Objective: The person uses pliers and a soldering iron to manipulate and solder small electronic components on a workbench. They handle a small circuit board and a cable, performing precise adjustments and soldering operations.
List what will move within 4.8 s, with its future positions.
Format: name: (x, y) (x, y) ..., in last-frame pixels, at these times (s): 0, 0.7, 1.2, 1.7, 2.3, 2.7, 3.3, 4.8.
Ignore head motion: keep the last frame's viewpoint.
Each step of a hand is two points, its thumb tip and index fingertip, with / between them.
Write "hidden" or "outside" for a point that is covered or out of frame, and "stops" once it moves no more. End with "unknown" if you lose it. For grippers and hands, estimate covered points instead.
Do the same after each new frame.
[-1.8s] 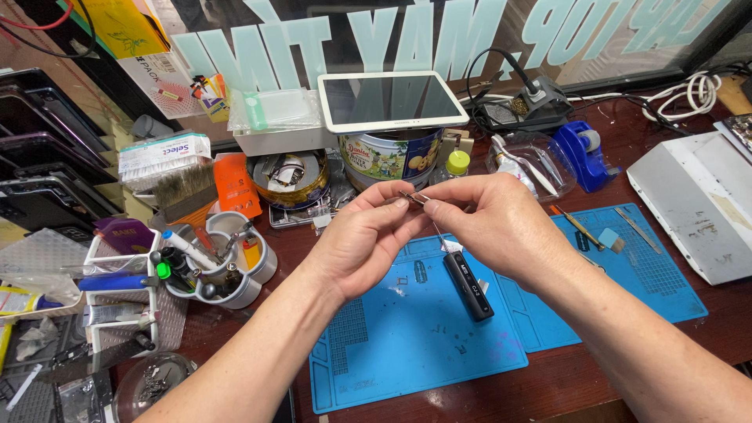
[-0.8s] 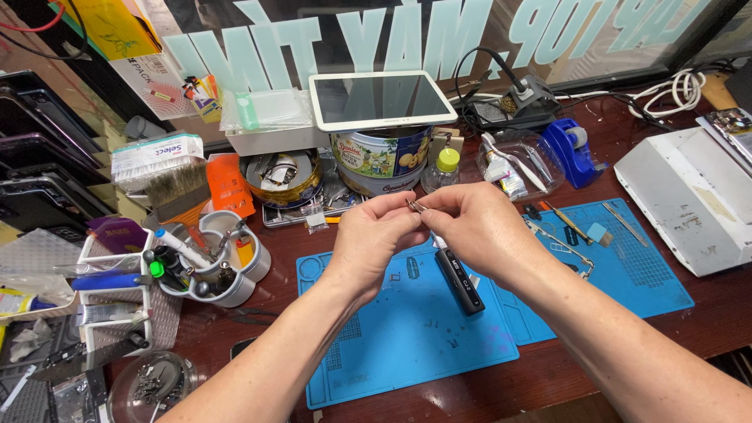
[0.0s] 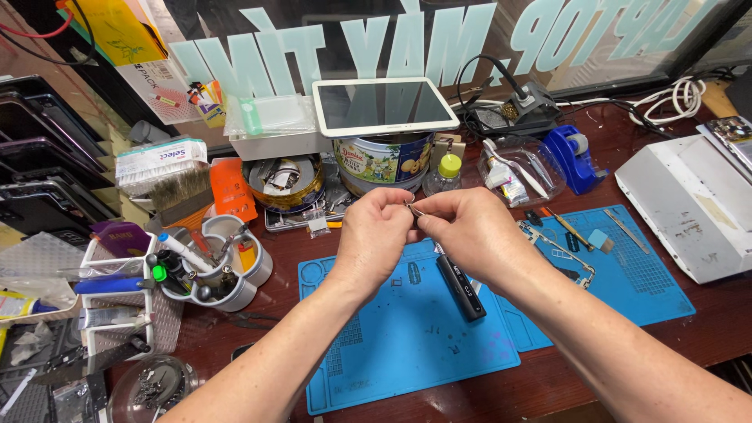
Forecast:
small circuit board: (411, 209) (409, 211) (409, 214) (463, 228) (567, 195) (566, 191) (559, 195) (551, 195)
metal tweezers: (419, 213) (417, 215) (417, 220) (471, 232) (593, 197) (588, 194) (577, 197) (571, 196)
left hand: (406, 211)/(413, 199) (405, 213)/(413, 200) (405, 219)/(412, 207) (462, 209)/(464, 212) (563, 182)/(564, 184) (557, 181)/(564, 181) (551, 187)/(557, 185) (543, 184)/(549, 184)
right hand: (421, 219)/(415, 213) (420, 223)/(414, 213) (422, 229)/(414, 219) (471, 236)/(467, 223) (593, 202)/(577, 198) (595, 200)/(577, 191) (582, 202)/(565, 199) (575, 202)/(560, 199)

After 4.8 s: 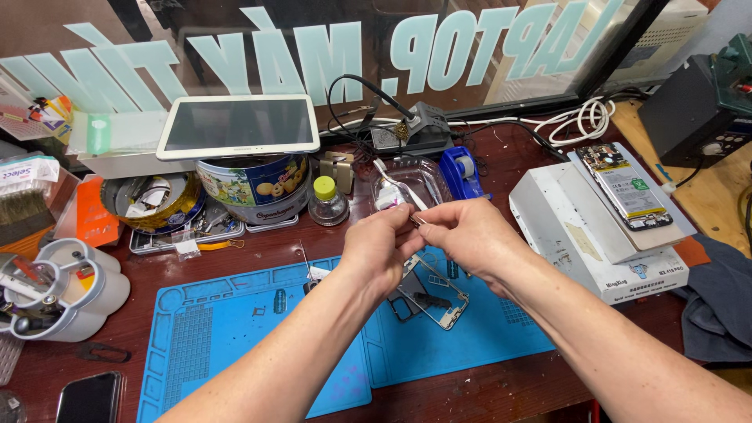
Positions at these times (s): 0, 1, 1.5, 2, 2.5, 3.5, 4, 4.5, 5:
left hand: (404, 206)/(414, 206) (403, 206)/(411, 208) (404, 218)/(405, 202) (397, 209)/(404, 209) (390, 210)/(398, 198) stops
right hand: (421, 228)/(415, 223) (418, 226)/(411, 222) (424, 217)/(419, 216) (417, 216)/(410, 216) (412, 223)/(408, 211) (413, 225)/(404, 209) (418, 220)/(406, 212) (420, 220)/(412, 215) (420, 218)/(413, 217)

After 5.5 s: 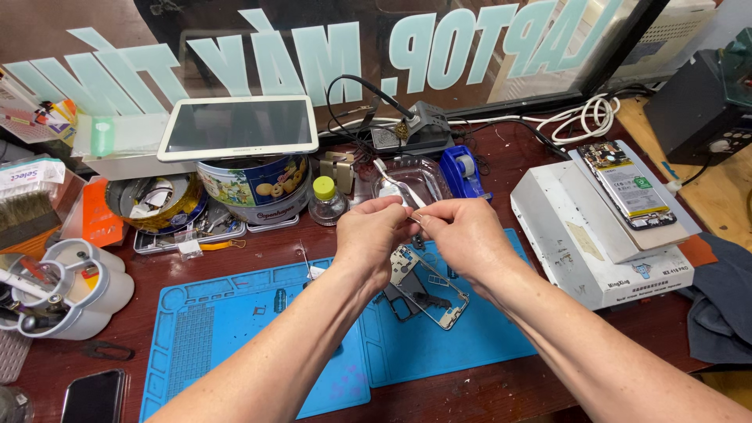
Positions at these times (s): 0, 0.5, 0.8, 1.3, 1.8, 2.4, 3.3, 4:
small circuit board: (409, 216) (407, 213) (407, 213) (413, 217) (414, 214) (409, 214) (412, 223) (466, 230)
metal tweezers: (417, 221) (417, 217) (416, 218) (418, 222) (419, 218) (418, 219) (457, 218) (507, 298)
left hand: (405, 208)/(401, 199) (398, 206)/(404, 205) (400, 205)/(406, 204) (409, 209)/(404, 199) (407, 205)/(402, 194) (404, 210)/(401, 203) (402, 217)/(402, 207) (460, 212)/(460, 221)
right hand: (414, 215)/(408, 218) (419, 220)/(410, 218) (420, 221)/(410, 220) (419, 218)/(414, 218) (418, 215)/(410, 216) (420, 222)/(414, 224) (462, 228)/(460, 225) (577, 189)/(621, 156)

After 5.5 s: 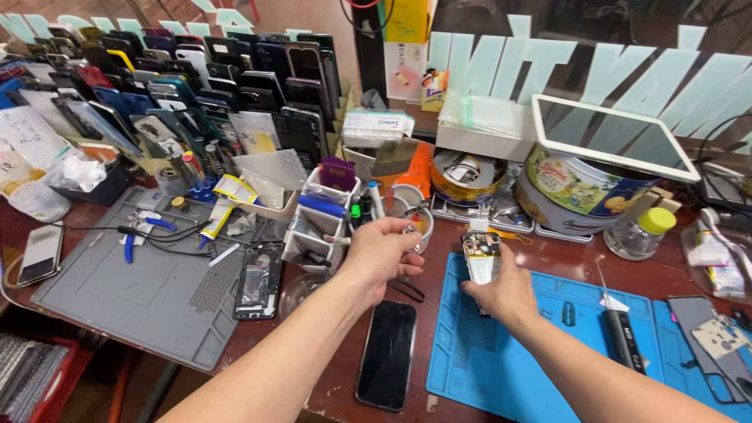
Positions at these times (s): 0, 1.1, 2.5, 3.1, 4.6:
small circuit board: (412, 237) (314, 178) hidden (96, 160) (61, 124)
opened phone with exposed battery: (483, 267) (474, 289) (474, 289) (474, 289) hidden
black multi-head charging cable: (170, 237) (170, 237) (160, 215) (98, 199) (60, 184)
left hand: (418, 237)/(416, 228) (309, 162)/(314, 162) (142, 226)/(138, 230) (93, 140)/(108, 139) (45, 126)/(74, 115)
right hand: (463, 287)/(504, 242) (307, 155)/(301, 156) (153, 192)/(158, 197) (91, 150)/(98, 148) (36, 127)/(54, 130)

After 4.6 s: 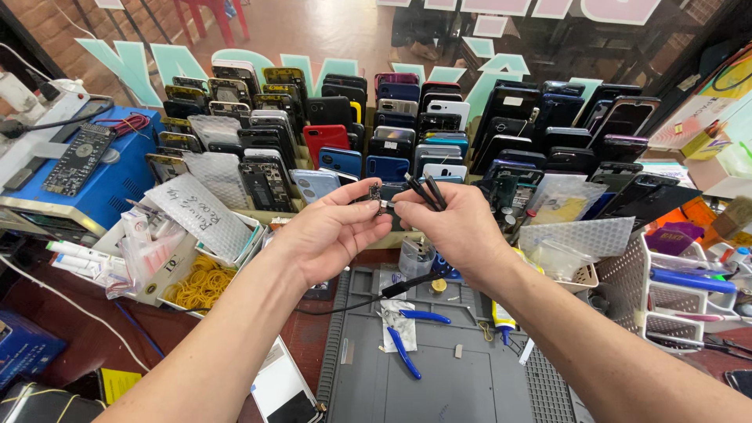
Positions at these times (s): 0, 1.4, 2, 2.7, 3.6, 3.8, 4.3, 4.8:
small circuit board: (377, 196) (389, 202) (388, 203) (392, 200) (382, 206) (390, 212) (444, 216) (470, 227)
black multi-head charging cable: (423, 277) (424, 288) (426, 300) (420, 301) (414, 300) (418, 298) (441, 311) (486, 312)
left hand: (372, 201)/(378, 182) (376, 200)/(382, 188) (383, 206)/(384, 197) (380, 207)/(377, 192) (379, 212)/(381, 203) (388, 221)/(390, 212) (433, 216)/(437, 219) (460, 227)/(463, 236)
right hand: (400, 207)/(396, 207) (405, 215)/(404, 221) (403, 221)/(405, 231) (400, 217)/(402, 228) (400, 231)/(404, 222) (404, 239)/(410, 229) (442, 239)/(450, 239) (475, 251)/(479, 254)

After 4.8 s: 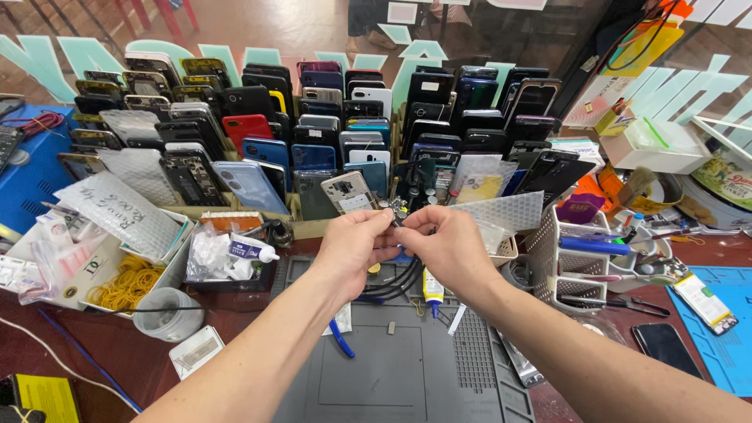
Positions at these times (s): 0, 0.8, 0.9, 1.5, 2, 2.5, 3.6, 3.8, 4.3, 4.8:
small circuit board: (397, 211) (394, 206) (391, 206) (316, 181) (362, 186) (365, 182) (373, 185) (376, 187) (378, 191) (369, 180)
black multi-head charging cable: (394, 288) (401, 282) (400, 280) (386, 297) (387, 283) (385, 279) (389, 281) (388, 283) (389, 285) (384, 274)
left hand: (387, 212)/(392, 221) (385, 213)/(387, 211) (382, 213)/(386, 211) (315, 184)/(322, 187) (354, 186)/(367, 187) (357, 189)/(368, 189) (364, 192)/(368, 194) (366, 194)/(371, 196) (369, 198)/(377, 201) (348, 175)/(370, 184)
right hand: (397, 233)/(404, 236) (402, 231)/(409, 225) (401, 230)/(406, 222) (391, 219)/(394, 222) (380, 194)/(378, 216) (382, 195)/(381, 212) (384, 198)/(385, 217) (385, 199)/(387, 220) (384, 201)/(386, 221) (387, 193)/(388, 214)

